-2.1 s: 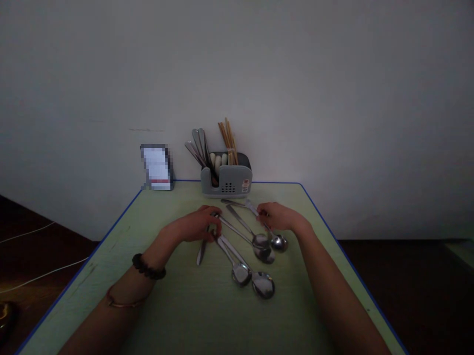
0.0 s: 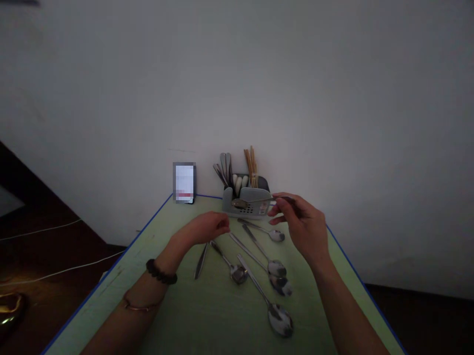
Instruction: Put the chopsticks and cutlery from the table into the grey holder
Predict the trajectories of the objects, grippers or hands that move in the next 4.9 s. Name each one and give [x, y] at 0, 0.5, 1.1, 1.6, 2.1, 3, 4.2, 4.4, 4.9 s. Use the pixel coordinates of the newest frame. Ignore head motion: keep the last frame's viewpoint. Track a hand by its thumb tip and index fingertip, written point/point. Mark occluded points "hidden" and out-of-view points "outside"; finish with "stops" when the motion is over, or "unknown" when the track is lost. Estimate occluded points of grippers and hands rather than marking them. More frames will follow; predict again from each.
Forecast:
short round steel spoon: [263, 201] [235, 177] [236, 182] hidden hidden hidden hidden hidden hidden
small oval steel spoon: [263, 230] [263, 230] [263, 230] [263, 230] [263, 230] [263, 230] [253, 240] [250, 233] [251, 237]
long round steel spoon: [263, 252] [263, 252] [263, 252] [263, 252] [260, 236] [260, 240] [257, 239] [260, 236] [262, 235]
left hand: [230, 228]/[226, 229] [219, 238]/[219, 234] [219, 239]/[219, 235] [219, 239]/[219, 235] [225, 250]/[229, 230] [223, 230]/[225, 221] [236, 233]/[238, 230] [229, 224]/[231, 222] [232, 231]/[234, 230]
right hand: [277, 198]/[269, 195] [235, 166]/[236, 170] [236, 164]/[238, 166] [239, 167]/[238, 167] [260, 234]/[257, 229] [258, 236]/[256, 233] [252, 239]/[251, 238] [256, 236]/[255, 232] [258, 234]/[257, 236]

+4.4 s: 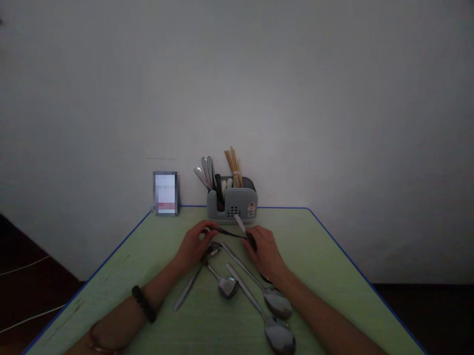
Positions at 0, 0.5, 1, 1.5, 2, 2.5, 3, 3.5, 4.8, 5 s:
small oval steel spoon: [236, 235] [237, 239] [239, 245] [235, 236] [199, 173] [221, 176] [226, 185] [226, 185] hidden hidden
small square steel spoon: [216, 275] [216, 275] [216, 275] [216, 275] [216, 275] [216, 275] [216, 275] [216, 275] [226, 255] [228, 251]
left hand: [214, 230]/[217, 228] [218, 238]/[221, 237] [221, 239]/[222, 238] [216, 229]/[213, 228] [175, 153]/[165, 149] [220, 158]/[216, 153] [225, 178]/[228, 175] [218, 183]/[228, 176] [223, 257]/[226, 252] [220, 246]/[222, 248]
right hand: [245, 240]/[244, 236] [247, 238]/[247, 240] [251, 232]/[251, 239] [244, 238]/[245, 241] [247, 235]/[247, 239] [245, 240]/[248, 245] [245, 241]/[246, 245] [245, 241]/[247, 244] [239, 251]/[240, 247] [238, 251]/[240, 246]

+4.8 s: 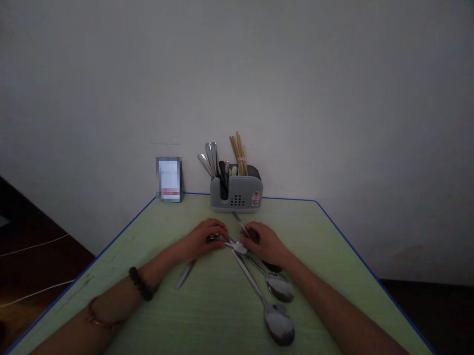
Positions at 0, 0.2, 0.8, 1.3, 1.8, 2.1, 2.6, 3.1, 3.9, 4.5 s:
long round steel spoon: [253, 237] [253, 236] [261, 235] [264, 232] [256, 242] [254, 242] [250, 246] [248, 250] [258, 226] [252, 225]
small square steel spoon: [196, 259] [196, 259] [193, 245] [200, 239] [207, 236] [209, 236] [214, 238] stops
left hand: [226, 244]/[228, 240] [222, 233]/[224, 235] [214, 223]/[208, 220] [211, 220]/[211, 224] [216, 226]/[215, 218] [215, 227]/[219, 227] [222, 238]/[226, 228] [223, 232]/[226, 230] [220, 222]/[220, 228] [223, 232]/[227, 221]
right hand: [242, 239]/[243, 235] [241, 239]/[243, 234] [251, 222]/[254, 226] [261, 212]/[261, 218] [243, 237]/[244, 233] [243, 238]/[241, 232] [238, 245]/[235, 233] [237, 250]/[232, 233] [259, 221]/[260, 222] [260, 223]/[249, 222]

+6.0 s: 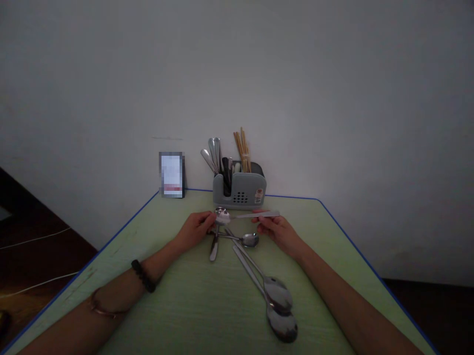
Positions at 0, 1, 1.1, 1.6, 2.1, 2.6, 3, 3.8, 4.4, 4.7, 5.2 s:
long round steel spoon: [247, 216] [266, 228] [264, 229] [254, 244] [253, 244] [222, 191] [200, 136] [233, 160] [237, 168] hidden hidden
left hand: [217, 214]/[213, 228] [224, 224]/[219, 234] [224, 224]/[221, 231] [225, 227]/[227, 220] [223, 222]/[223, 225] [186, 171]/[188, 174] [165, 100]/[164, 104] [238, 139]/[238, 139] [232, 156]/[236, 153] [225, 193]/[225, 192] [222, 245]/[225, 237]
right hand: [259, 218]/[253, 212] [260, 215]/[257, 227] [256, 219]/[254, 231] [243, 239]/[242, 248] [249, 236]/[242, 239] [255, 216]/[245, 227] [251, 220]/[246, 229] [248, 223]/[246, 231] [250, 222]/[247, 230] [249, 223]/[246, 231] [245, 240]/[241, 228]

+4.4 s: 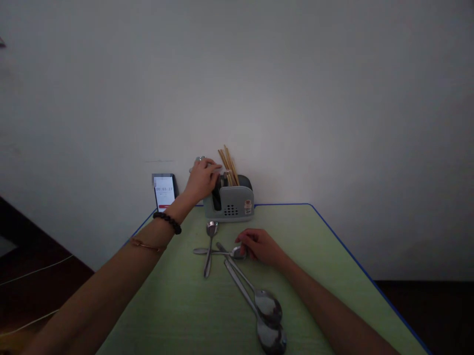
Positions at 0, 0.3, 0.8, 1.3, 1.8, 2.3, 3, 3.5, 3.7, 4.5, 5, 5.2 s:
large steel serving spoon: [254, 309] [254, 309] [254, 309] [254, 309] [252, 301] [245, 290] [249, 285] [248, 272] [249, 268] [226, 252] [229, 244] [230, 239]
large steel serving spoon: [250, 283] [250, 283] [250, 283] [250, 265] [254, 259] [255, 251] [255, 252] [262, 253] [262, 254] [261, 256] [255, 266] [255, 266]
small square steel spoon: [220, 252] [220, 252] [224, 252] [223, 251] [229, 248] [217, 246] [206, 246] stops
small square steel spoon: [210, 248] [210, 248] [210, 248] [205, 248] [204, 248] [205, 240] [193, 241] stops
left hand: [217, 172]/[221, 169] [211, 209]/[213, 207] [213, 260]/[216, 252] [212, 265]/[209, 255] [222, 270]/[228, 267] [208, 275]/[213, 271] [213, 273]/[213, 270] [214, 272]/[212, 270] [219, 265]/[212, 269] [213, 230]/[211, 237] [222, 221]/[224, 219] [220, 219]/[226, 213]
right hand: [238, 235]/[237, 243] [238, 236]/[236, 244] [235, 253]/[230, 241] [234, 259]/[229, 234] [247, 246]/[237, 230] [245, 241]/[239, 231] [244, 242]/[240, 235] [245, 243]/[242, 240] [244, 244]/[242, 241] [238, 245]/[241, 252] [229, 255]/[237, 263] [233, 247]/[239, 259]

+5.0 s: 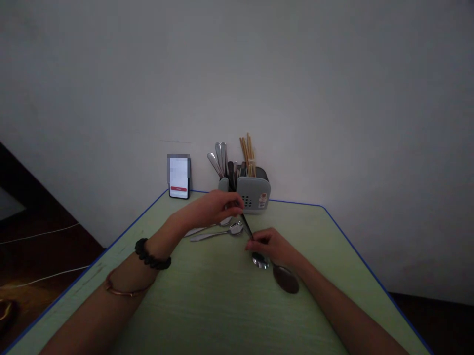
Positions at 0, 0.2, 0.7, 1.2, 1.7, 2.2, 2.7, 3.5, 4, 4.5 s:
large steel serving spoon: [251, 235] [253, 230] [252, 235] [252, 234] [253, 236] [214, 175] [232, 148] [240, 176] hidden hidden
left hand: [242, 211]/[243, 209] [241, 208]/[245, 203] [236, 212]/[242, 210] [236, 215]/[243, 211] [238, 216]/[242, 215] [194, 148]/[196, 142] [222, 123]/[221, 117] [241, 170]/[241, 164] [221, 160]/[220, 148] [222, 172]/[215, 173]
right hand: [245, 246]/[251, 255] [251, 239]/[253, 251] [252, 239]/[253, 256] [252, 240]/[254, 254] [251, 242]/[252, 253] [263, 215]/[252, 225] [263, 214]/[252, 226] [261, 217]/[252, 228] stops

